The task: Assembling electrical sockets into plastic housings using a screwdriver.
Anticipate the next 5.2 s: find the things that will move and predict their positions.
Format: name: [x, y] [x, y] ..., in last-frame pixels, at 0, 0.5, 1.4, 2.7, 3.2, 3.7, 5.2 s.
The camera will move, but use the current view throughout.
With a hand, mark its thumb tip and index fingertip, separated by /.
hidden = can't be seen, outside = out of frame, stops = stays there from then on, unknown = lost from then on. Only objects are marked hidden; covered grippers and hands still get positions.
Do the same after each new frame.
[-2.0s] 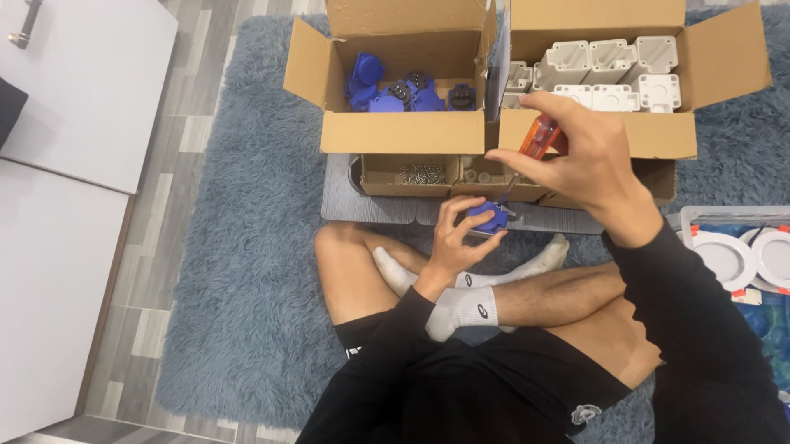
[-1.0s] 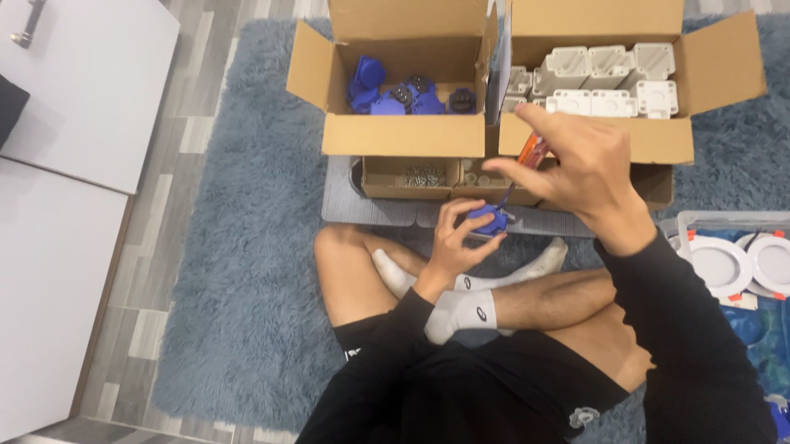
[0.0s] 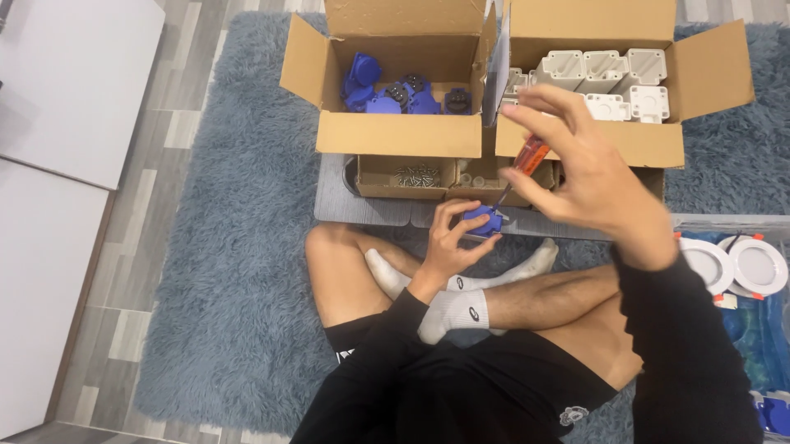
orange-handled screwdriver: [527, 160] [533, 156] [528, 156] [535, 166] [494, 183] [485, 180] [568, 229]
left hand: [495, 234]/[487, 218] [497, 233]/[488, 216] [495, 234]/[487, 216] [493, 234]/[484, 216] [492, 236]/[485, 216] [493, 251]/[479, 221] [427, 209]/[427, 197]
right hand: [512, 170]/[512, 109] [510, 169]/[526, 122] [516, 174]/[522, 125] [521, 174]/[547, 126] [483, 188]/[510, 176] [477, 185]/[499, 174] [598, 241]/[628, 231]

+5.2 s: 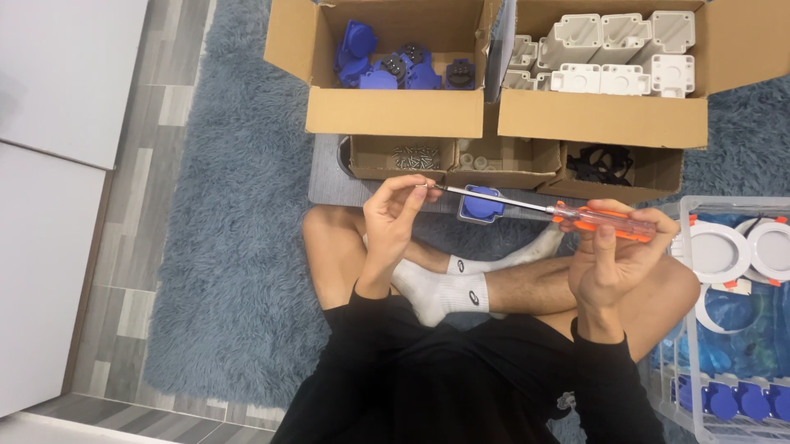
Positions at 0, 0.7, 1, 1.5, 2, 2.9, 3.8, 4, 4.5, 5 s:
orange-handled screwdriver: [574, 216] [593, 212] [649, 202] [577, 186] [557, 181] [537, 183] [537, 181] [538, 177] [535, 171] [533, 178]
small metal screw: [430, 185] [437, 212] [498, 233] hidden hidden hidden hidden hidden hidden hidden
left hand: [424, 194]/[424, 182] [440, 220]/[441, 210] [485, 250]/[469, 193] [499, 226]/[488, 196] [496, 227]/[487, 196] [476, 273]/[484, 243] [497, 213]/[488, 186] stops
right hand: [606, 229]/[639, 219] [613, 222]/[661, 189] [661, 196]/[753, 161] [564, 194]/[619, 157] [539, 196]/[583, 148] [548, 205]/[528, 141] [550, 203]/[520, 131] [535, 201]/[521, 138] [512, 176]/[514, 118] [509, 187]/[515, 137]

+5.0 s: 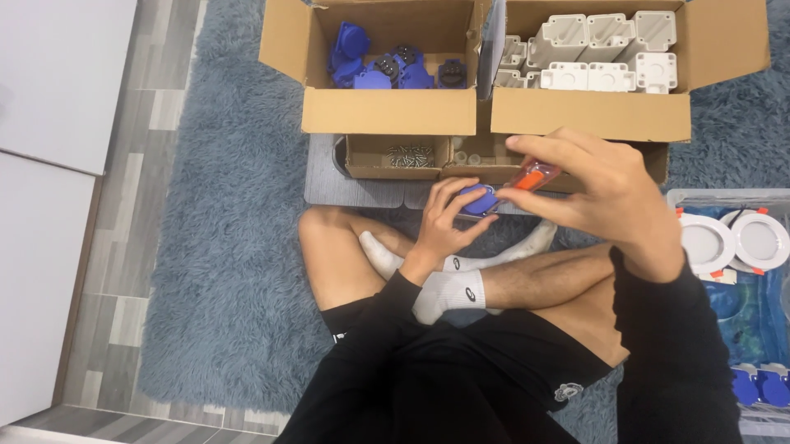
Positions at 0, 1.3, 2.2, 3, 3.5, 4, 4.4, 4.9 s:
orange-handled screwdriver: [531, 180] [527, 185] [518, 208] [570, 185] [474, 161] [516, 185] [549, 198] [554, 193]
left hand: [493, 216]/[484, 189] [492, 216]/[484, 188] [492, 216]/[482, 191] [490, 219]/[478, 196] [492, 219]/[482, 195] [474, 212]/[463, 188] [428, 171]/[420, 145] [425, 160]/[428, 147]
right hand: [507, 189]/[513, 140] [525, 205]/[501, 146] [526, 219]/[497, 190] [561, 181]/[641, 157] [462, 166]/[489, 154] [504, 187]/[547, 184] [553, 201]/[605, 204] [562, 199]/[608, 203]

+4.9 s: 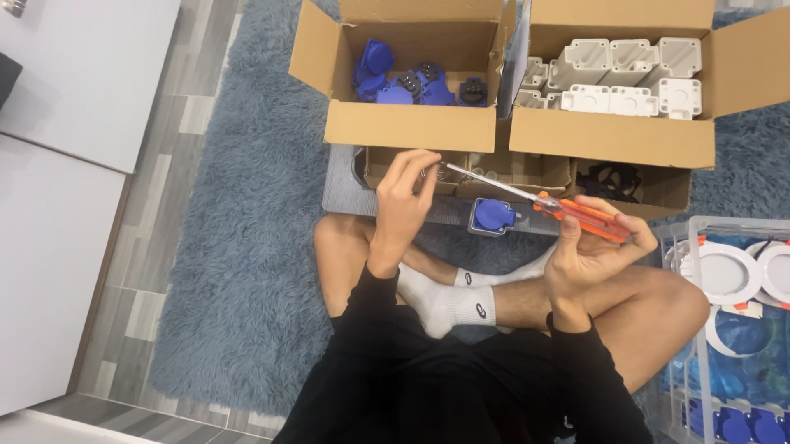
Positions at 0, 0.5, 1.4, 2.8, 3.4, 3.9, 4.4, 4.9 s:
orange-handled screwdriver: [562, 210] [568, 211] [533, 232] [464, 186] [471, 192] [480, 200] stops
left hand: [435, 171]/[437, 158] [434, 177]/[429, 168] [492, 263]/[494, 224] [488, 220]/[464, 166] [485, 202]/[491, 174] [479, 201]/[508, 169] [483, 207]/[509, 175] [489, 208]/[505, 173]
right hand: [570, 216]/[617, 223] [586, 220]/[630, 218] [517, 234]/[564, 199] [476, 236]/[495, 211] stops

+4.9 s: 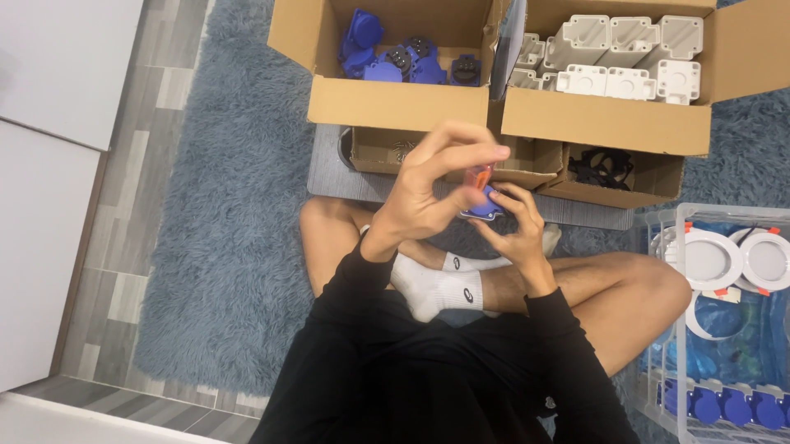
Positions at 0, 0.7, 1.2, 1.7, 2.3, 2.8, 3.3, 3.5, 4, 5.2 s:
left hand: [486, 188]/[504, 150] [474, 174]/[503, 146] [467, 172]/[502, 143] [474, 175]/[505, 147] [484, 192]/[502, 154] [490, 196]/[505, 151] [499, 202]/[502, 146] [492, 186]/[507, 146] [489, 187]/[507, 146] [483, 188]/[508, 157]

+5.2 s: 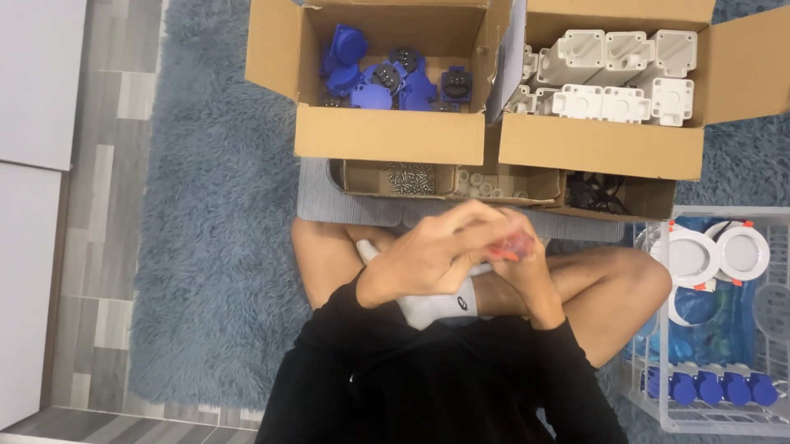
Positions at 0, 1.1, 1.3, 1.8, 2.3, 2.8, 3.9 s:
orange-handled screwdriver: [509, 245] [324, 206] [334, 200] [328, 211] [309, 248] [298, 254] [292, 247]
left hand: [496, 247]/[524, 228] [352, 212]/[289, 218] [357, 198]/[309, 209] [351, 203]/[301, 215] [333, 250]/[246, 267] [311, 268]/[210, 271] [291, 252]/[195, 255]
right hand: [478, 242]/[495, 218] [504, 430]/[499, 427] [485, 426]/[486, 421] [473, 374]/[469, 370] [440, 251]/[437, 224] [442, 211]/[434, 187] [450, 218]/[451, 212]

